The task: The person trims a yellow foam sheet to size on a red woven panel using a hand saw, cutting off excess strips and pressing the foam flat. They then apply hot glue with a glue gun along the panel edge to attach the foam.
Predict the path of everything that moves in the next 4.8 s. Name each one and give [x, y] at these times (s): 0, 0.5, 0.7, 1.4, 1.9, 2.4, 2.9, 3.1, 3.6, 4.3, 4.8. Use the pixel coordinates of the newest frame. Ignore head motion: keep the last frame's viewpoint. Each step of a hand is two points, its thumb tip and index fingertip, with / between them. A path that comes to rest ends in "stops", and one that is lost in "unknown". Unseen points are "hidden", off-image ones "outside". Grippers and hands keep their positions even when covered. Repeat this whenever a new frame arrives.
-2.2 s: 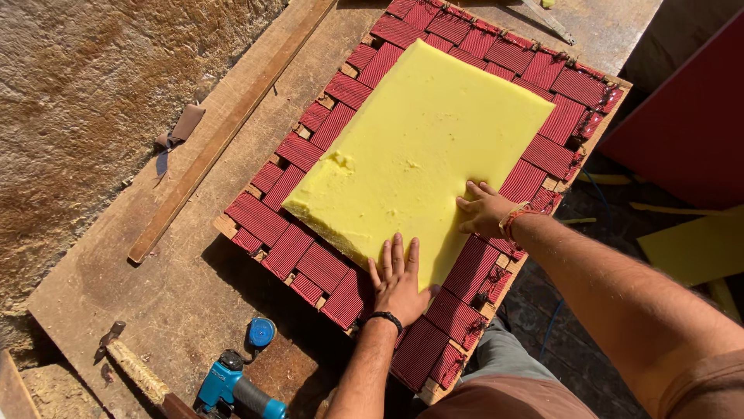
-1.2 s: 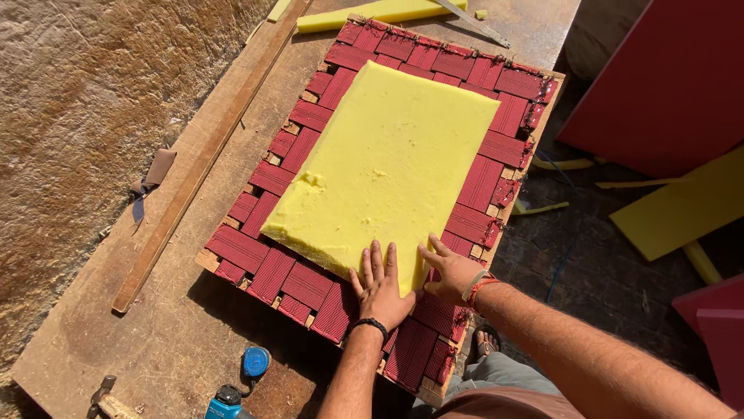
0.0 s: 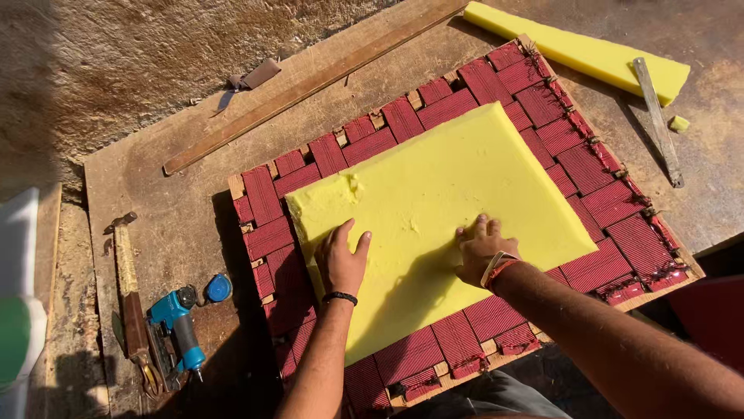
yellow foam sheet: [430, 221] [430, 221] [430, 221] [430, 221] [430, 221] [437, 222] [519, 177] [701, 50] outside [662, 319] [662, 319]
left hand: [368, 235]/[352, 219] [355, 179]/[348, 183] [359, 181]/[355, 180] [355, 204]/[360, 199] [457, 252]/[452, 249] [471, 276]/[466, 270] [483, 314]/[491, 300] [513, 297]/[515, 284] [496, 307]/[504, 305] [341, 392]/[338, 379] [263, 413]/[272, 406]
right hand: [456, 270]/[459, 226] [462, 276]/[471, 237] [464, 278]/[473, 240] [460, 274]/[469, 237] [495, 246]/[490, 211] [528, 225]/[554, 196] [563, 187]/[563, 172] [683, 151]/[683, 145] [663, 199]/[675, 208] [375, 299]/[385, 317] [306, 346]/[309, 351]

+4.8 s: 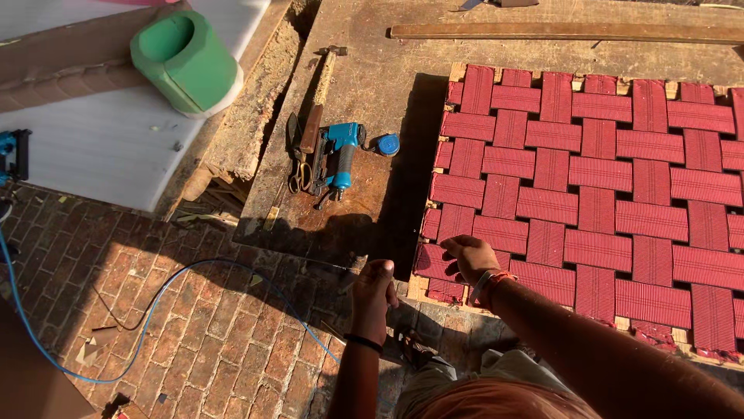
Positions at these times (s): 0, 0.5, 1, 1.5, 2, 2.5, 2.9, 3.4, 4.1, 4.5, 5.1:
left hand: [390, 265]/[395, 266] [454, 257]/[464, 252] [533, 262]/[541, 256] [600, 246]/[609, 244] [569, 273]/[566, 265] [472, 310]/[474, 298] [496, 338]/[497, 335] outside outside [726, 413]/outside outside
right hand: [446, 241]/[442, 248] [541, 254]/[536, 272] [621, 249]/[593, 277] [703, 265]/[639, 255] [651, 293]/[609, 276] [530, 307]/[524, 323] [545, 375]/[536, 375] outside outside outside outside

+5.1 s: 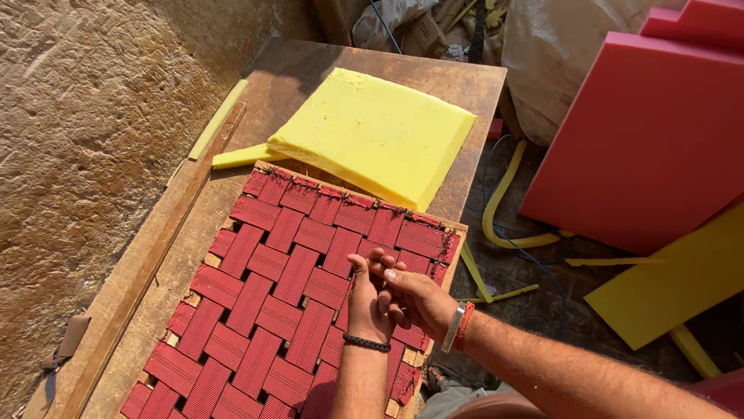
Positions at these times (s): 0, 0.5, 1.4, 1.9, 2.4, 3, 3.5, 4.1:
yellow foam sheet: [374, 132] [374, 132] [384, 129] [396, 82] [397, 97] stops
tapered yellow foam strip: [244, 157] [244, 157] [244, 157] [244, 157] [292, 147] [316, 138] stops
left hand: [346, 256]/[378, 255] [318, 213]/[340, 213] [347, 219]/[304, 228] [322, 220]/[294, 223] [321, 220]/[294, 226] [332, 230]/[299, 229] [372, 271]/[339, 266] [311, 412]/outside
right hand: [390, 269]/[374, 278] [346, 214]/[352, 234] [348, 165]/[337, 160] [356, 115]/[347, 111] [352, 156]/[345, 123] [370, 179]/[354, 164] [376, 262]/[345, 234] [352, 339]/[334, 282]

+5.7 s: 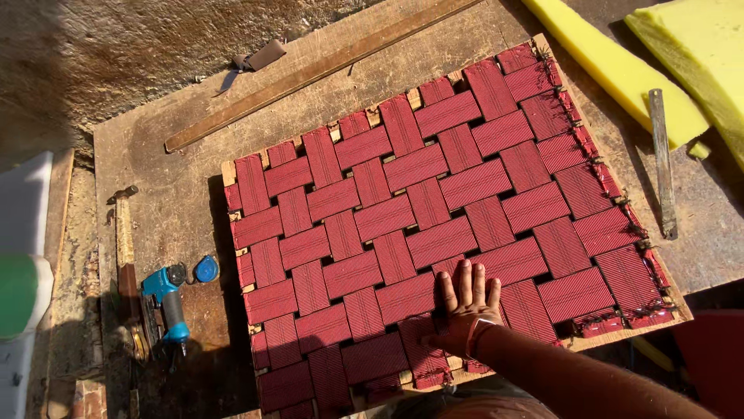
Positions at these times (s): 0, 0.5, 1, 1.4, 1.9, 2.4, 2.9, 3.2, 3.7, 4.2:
black smartphone: hidden hidden hidden [432, 416] outside outside outside outside outside outside
right hand: [423, 341]/[439, 279] [436, 334]/[456, 269] [441, 407]/[437, 356] outside/[446, 406] outside/[504, 399] outside/[471, 391] outside outside outside/[456, 405] outside/[445, 372]

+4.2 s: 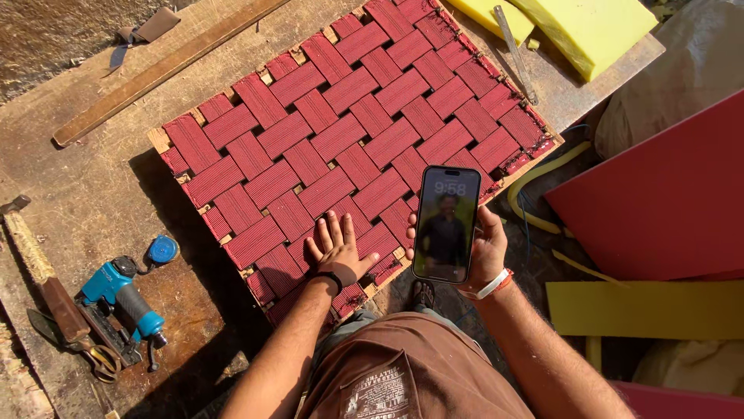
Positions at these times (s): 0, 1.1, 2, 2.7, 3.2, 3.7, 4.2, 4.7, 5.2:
tapered yellow foam strip: [494, 16] [494, 16] [494, 16] [494, 16] outside outside [333, 299] outside outside
metal hacksaw blade: [515, 55] [515, 55] [515, 55] [500, 48] [458, 13] [466, 9] [370, 211] [380, 344] [328, 156]
left hand: [377, 257]/[344, 212] [364, 266]/[332, 222] [372, 200]/[343, 172] [368, 156]/[340, 131] [429, 173]/[391, 157] [434, 169]/[400, 170] [403, 298]/[378, 316] outside [365, 360]/[361, 352]
right hand: [482, 203]/[426, 197] [504, 368]/[497, 372] [443, 186]/[444, 154] [507, 86]/[520, 71] [475, 41]/[483, 0] [475, 47]/[454, 43] [401, 240]/[395, 247] [408, 355]/[403, 361] [345, 181]/[338, 186]

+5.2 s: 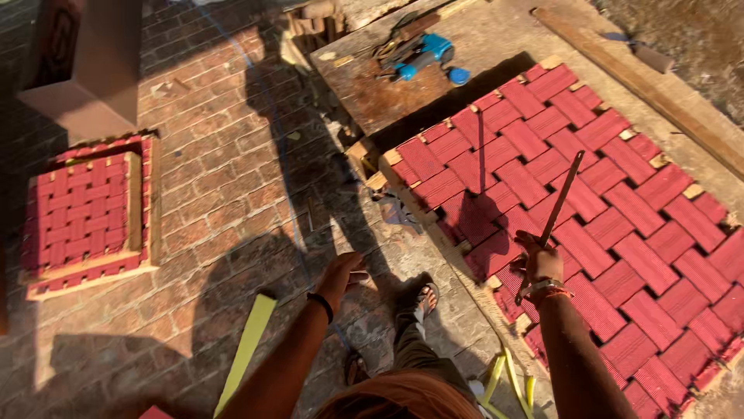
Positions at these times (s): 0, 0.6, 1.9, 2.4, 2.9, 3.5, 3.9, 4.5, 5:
yellow foam sheet: outside outside outside outside outside outside [722, 318] [520, 217] [534, 213]
metal hacksaw blade: [552, 221] [581, 195] [570, 213] outside outside outside outside [678, 311] [655, 309]
left hand: [358, 254]/[361, 255] [456, 191]/[453, 171] [453, 167]/[464, 155] [509, 260]/[528, 255] [609, 383]/[627, 382] [614, 382]/[617, 384] [618, 245]/[613, 225] [468, 122]/[472, 129] [451, 152]/[454, 134]
right hand: [528, 237]/[519, 234] [561, 229]/[572, 217] [533, 253]/[543, 257] outside outside outside outside [613, 322]/[618, 320] [602, 335]/[620, 354]

